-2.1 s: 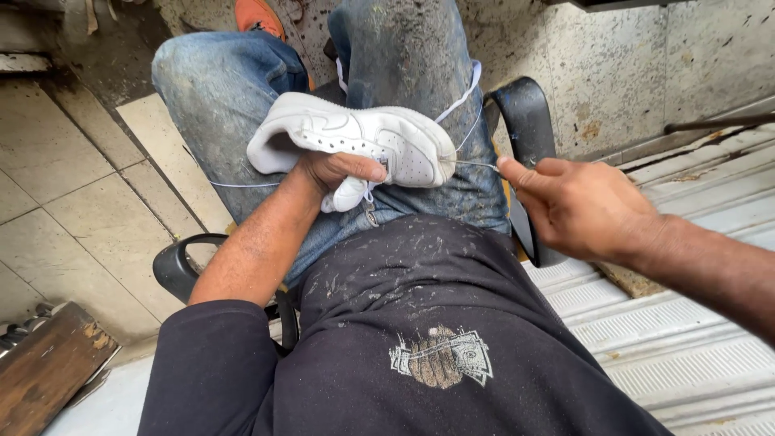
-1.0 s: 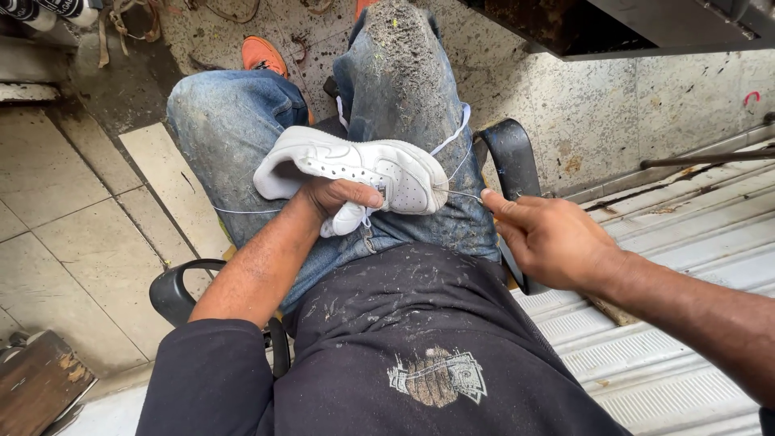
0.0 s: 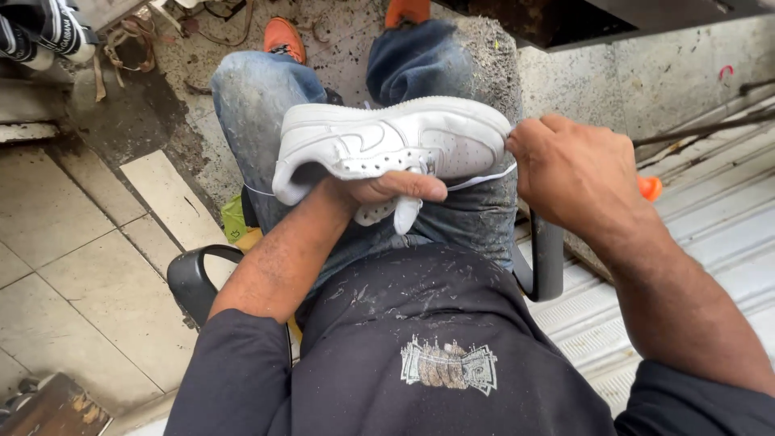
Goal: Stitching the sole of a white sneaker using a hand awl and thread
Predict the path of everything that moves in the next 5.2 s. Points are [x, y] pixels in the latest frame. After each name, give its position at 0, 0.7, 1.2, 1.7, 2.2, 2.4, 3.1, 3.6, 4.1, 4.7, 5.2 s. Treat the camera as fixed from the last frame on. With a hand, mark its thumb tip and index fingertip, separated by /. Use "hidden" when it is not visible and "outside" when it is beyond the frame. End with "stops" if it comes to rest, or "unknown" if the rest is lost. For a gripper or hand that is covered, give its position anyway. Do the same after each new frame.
white sneaker: [390, 145] [385, 147] [381, 127] [371, 118] [393, 127] [377, 129] [381, 128] [373, 131] stops
orange-handled awl: [642, 188] [651, 131] [591, 113] [591, 113] [591, 113] [591, 113] [650, 138] [603, 152] [642, 116] [715, 247] [469, 259]
white stitching thread: [258, 191] [258, 191] [260, 217] [330, 147] [378, 169] [348, 178] [264, 204] [264, 204] [264, 204] [264, 204] [512, 125]
left hand: [445, 194]/[472, 147] [422, 158]/[435, 145] [324, 141]/[361, 144] [305, 171]/[306, 173] [298, 216]/[320, 207] [397, 157]/[389, 176] [403, 144]/[417, 143] [400, 145]/[399, 152] [431, 132]/[416, 129] [402, 112]/[406, 119] [376, 131]/[394, 121]
right hand: [516, 147]/[525, 150] [511, 131]/[509, 132] [385, 177]/[363, 146] [455, 136]/[444, 123] [456, 152]/[437, 135] [459, 175]/[465, 135] [508, 115]/[513, 131] [505, 128]/[499, 127] [486, 127]/[550, 115] [629, 179]/[606, 173] [521, 132]/[544, 120]

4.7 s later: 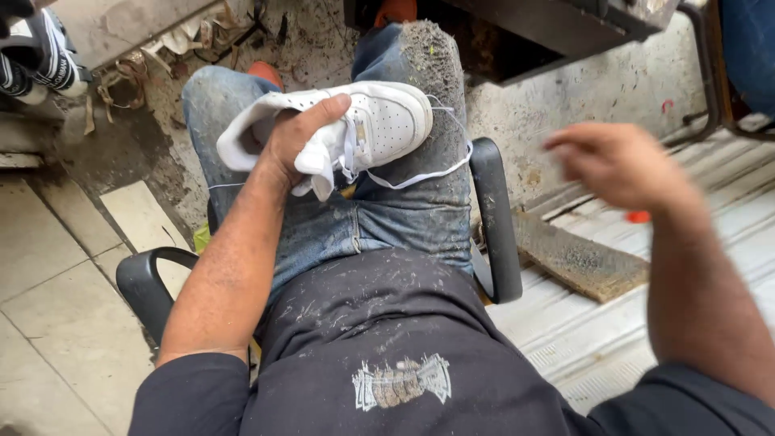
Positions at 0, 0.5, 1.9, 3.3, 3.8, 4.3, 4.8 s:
white sneaker: [329, 128] [330, 134] [331, 131] [336, 130] [339, 142] [329, 152] [330, 148]
orange-handled awl: [637, 217] [421, 248] stops
white stitching thread: [446, 110] [443, 115] [456, 97] [458, 103] [470, 111] [175, 165] [165, 205]
left hand: [343, 103]/[351, 115] [321, 121]/[342, 118] [334, 140]/[341, 119] [326, 132]/[311, 133] [281, 152]/[282, 140] [94, 164]/[70, 160] outside
right hand: [552, 159]/[534, 158] [449, 118]/[465, 104] [479, 93]/[486, 85] [499, 116]/[508, 88] [520, 98]/[507, 100] [630, 72]/[657, 67] [413, 161]/[460, 146]

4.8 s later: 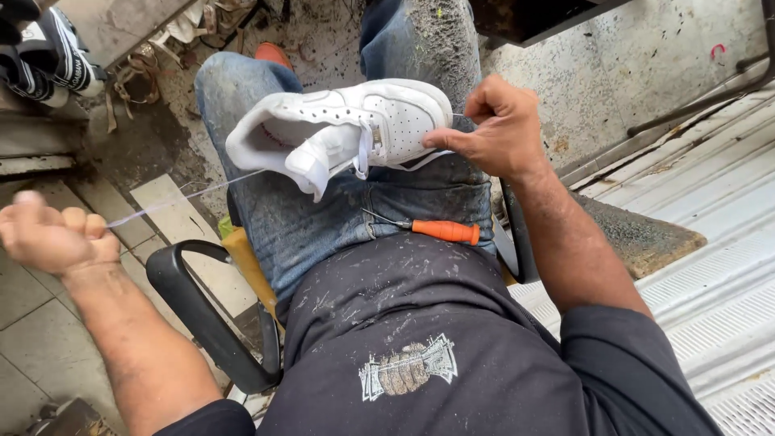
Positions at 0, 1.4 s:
left hand: [30, 199]/[34, 231] [361, 161]/[391, 146]

